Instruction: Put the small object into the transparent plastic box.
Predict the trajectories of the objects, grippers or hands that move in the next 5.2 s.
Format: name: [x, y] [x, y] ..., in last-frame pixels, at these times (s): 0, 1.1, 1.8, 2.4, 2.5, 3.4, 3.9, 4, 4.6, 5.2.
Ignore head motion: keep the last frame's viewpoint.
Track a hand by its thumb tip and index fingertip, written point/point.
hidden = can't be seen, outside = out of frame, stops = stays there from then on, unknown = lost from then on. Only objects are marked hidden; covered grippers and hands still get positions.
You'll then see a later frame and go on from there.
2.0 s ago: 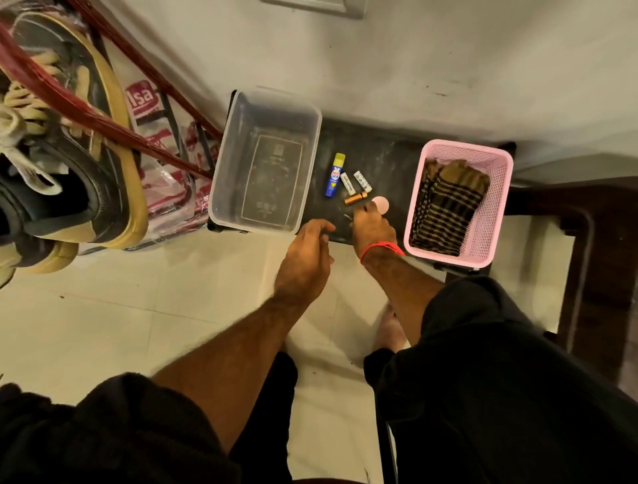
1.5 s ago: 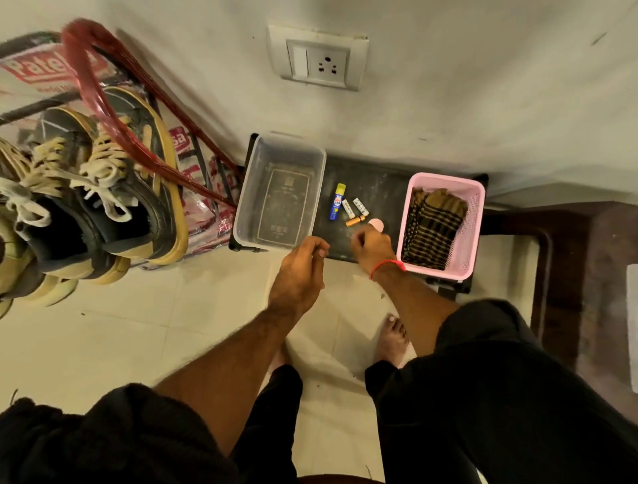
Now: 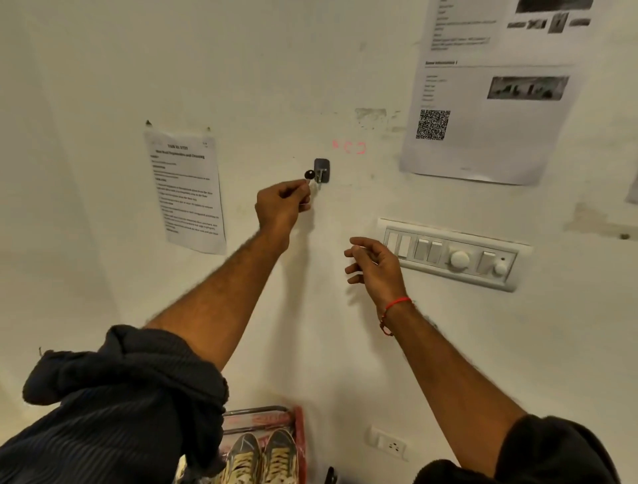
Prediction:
small key with black head: [310, 176] [318, 190] hidden hidden hidden hidden hidden hidden hidden hidden
left hand: [305, 191]/[303, 186] [313, 216]/[311, 215] [366, 462]/[368, 438] outside outside outside outside outside outside outside
right hand: [356, 252]/[351, 244] [361, 271]/[355, 264] [411, 454]/[403, 446] outside outside outside outside outside outside outside

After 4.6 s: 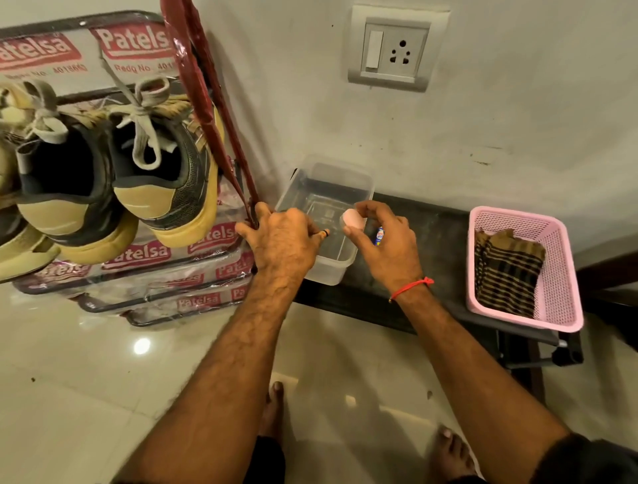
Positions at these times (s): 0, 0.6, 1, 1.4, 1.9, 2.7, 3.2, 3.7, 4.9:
orange battery: [322, 234] [317, 205] stops
small round pink object: [352, 219] [335, 223] [333, 252] stops
white battery: hidden hidden hidden [403, 251] [410, 211] [336, 205] stops
white battery: [393, 249] [393, 249] [393, 249] [393, 249] [393, 249] [393, 249] [384, 254] [339, 197] [320, 243]
blue glue stick: [380, 236] [380, 236] [380, 236] [380, 236] [380, 236] [380, 236] [380, 236] [380, 236] [314, 216]
yellow glue stick cap: [383, 225] [383, 225] [383, 225] [383, 225] [383, 225] [383, 225] [383, 225] [383, 225] [308, 201]
left hand: [326, 231]/[312, 229] [281, 213]/[288, 199] [292, 211]/[295, 198] [318, 210]/[326, 200] [300, 202]/[306, 194] [297, 221]/[310, 203] [305, 213]/[313, 202] [351, 188]/[354, 205] [320, 206]/[313, 196]
right hand: [344, 226]/[356, 207] [330, 232]/[336, 214] [342, 214]/[340, 205] [394, 261]/[409, 249] [404, 218]/[411, 216] [399, 221]/[402, 217] [373, 258]/[384, 255] [359, 204]/[360, 198] [367, 222]/[365, 215]

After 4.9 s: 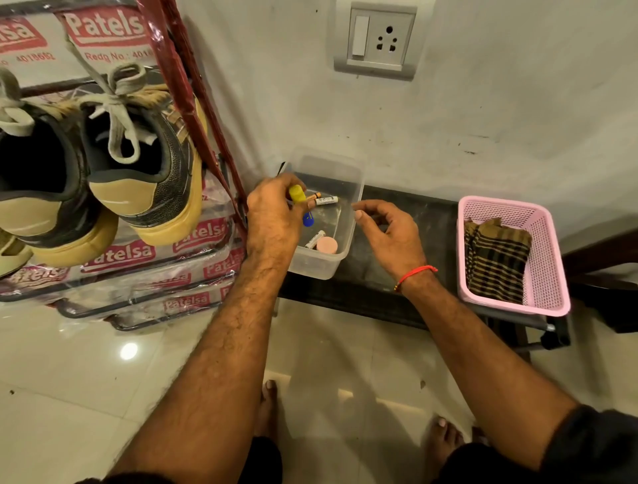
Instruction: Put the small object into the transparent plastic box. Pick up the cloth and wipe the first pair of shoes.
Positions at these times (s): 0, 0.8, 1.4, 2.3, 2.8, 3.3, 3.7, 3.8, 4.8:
blue glue stick: [304, 210] [322, 210] stops
left hand: [310, 199]/[302, 189] [275, 193]/[284, 186] [275, 190]/[287, 180] [274, 220]/[270, 195] [271, 223]/[269, 200] [287, 214]/[269, 201] [332, 267]/[313, 214] [348, 301]/[331, 239] [518, 354]/[532, 304]
right hand: [358, 213]/[356, 207] [351, 221]/[359, 205] [325, 188]/[318, 181] [336, 225]/[343, 207] [342, 213]/[342, 200] [337, 213]/[360, 199] [377, 271]/[392, 228] [390, 299]/[404, 246] [580, 288]/[567, 268]

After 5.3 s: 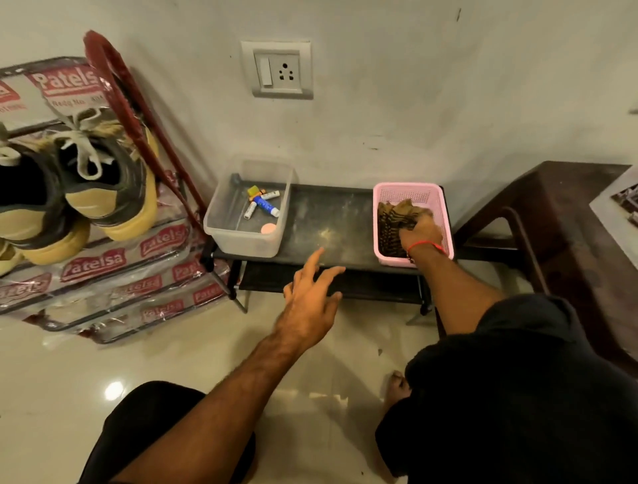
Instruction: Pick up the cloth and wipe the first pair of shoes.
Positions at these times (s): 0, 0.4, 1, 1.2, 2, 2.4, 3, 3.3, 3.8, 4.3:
brown and black striped cloth: [396, 228] [350, 240] [274, 314] [297, 300] [257, 317] [253, 305] [252, 315] [244, 317] [258, 274] [280, 253]
left hand: [336, 294]/[341, 267] [285, 241]/[334, 270] [210, 290]/[225, 296] [219, 295]/[247, 306] [240, 306]/[224, 276] [224, 307]/[214, 289] [239, 313]/[240, 292] [235, 293]/[240, 284] [164, 254]/[160, 247] [129, 178]/[108, 186]
right hand: [402, 228]/[412, 219] [370, 231]/[376, 198] [294, 295]/[304, 251] [293, 289]/[295, 234] [275, 295]/[285, 239] [287, 267]/[284, 232] [274, 275]/[258, 263] [261, 279]/[236, 279] [282, 274]/[247, 249] [295, 264]/[263, 235]

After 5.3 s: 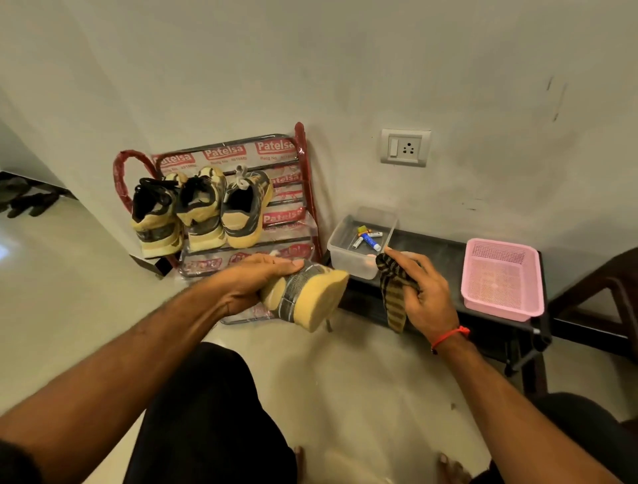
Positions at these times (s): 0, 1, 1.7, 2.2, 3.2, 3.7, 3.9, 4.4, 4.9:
brown and black striped cloth: [394, 287] [385, 268] [381, 283] [348, 325] [388, 290] [383, 287] [398, 281] [388, 279] [383, 293]
grey sneaker with yellow sole: [302, 289] [366, 266] [366, 275] [369, 271] [363, 274] [370, 282] [373, 279] [377, 266] [378, 276]
left hand: [304, 266]/[307, 277] [358, 255]/[362, 270] [356, 252]/[350, 278] [354, 252]/[350, 277] [363, 275]/[349, 280] [359, 258]/[358, 273] [359, 258]/[354, 274] [360, 255]/[361, 259] [358, 259]/[360, 259]
right hand: [413, 286]/[391, 248] [384, 274]/[379, 248] [383, 286]/[373, 265] [347, 324]/[340, 308] [383, 296]/[380, 276] [378, 296]/[371, 269] [398, 282]/[393, 255] [387, 283]/[383, 258] [396, 284]/[388, 262]

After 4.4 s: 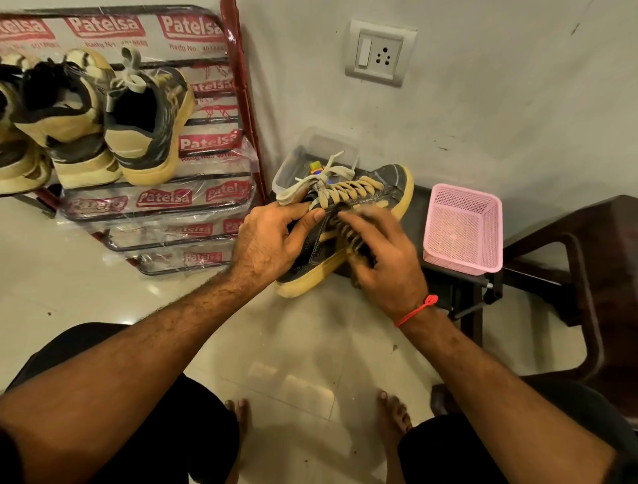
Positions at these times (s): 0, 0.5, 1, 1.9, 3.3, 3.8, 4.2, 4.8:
brown and black striped cloth: [353, 239] [345, 256] [378, 230] [364, 236] [342, 255] [363, 236] [355, 245] [341, 254]
grey sneaker with yellow sole: [341, 226] [341, 238] [338, 240] [335, 235] [337, 243] [330, 234] [327, 246] [336, 245]
left hand: [318, 208]/[318, 212] [315, 214]/[317, 211] [310, 214]/[310, 207] [313, 208]/[313, 210] [312, 210]/[314, 208] [305, 203]/[306, 207] [311, 209]/[312, 218] [318, 217]/[316, 230]
right hand: [352, 244]/[348, 212] [362, 246]/[353, 216] [372, 241]/[372, 211] [348, 247]/[345, 220] [347, 253]/[340, 226] [358, 241]/[354, 215] [349, 247]/[344, 221] [338, 263]/[332, 237]

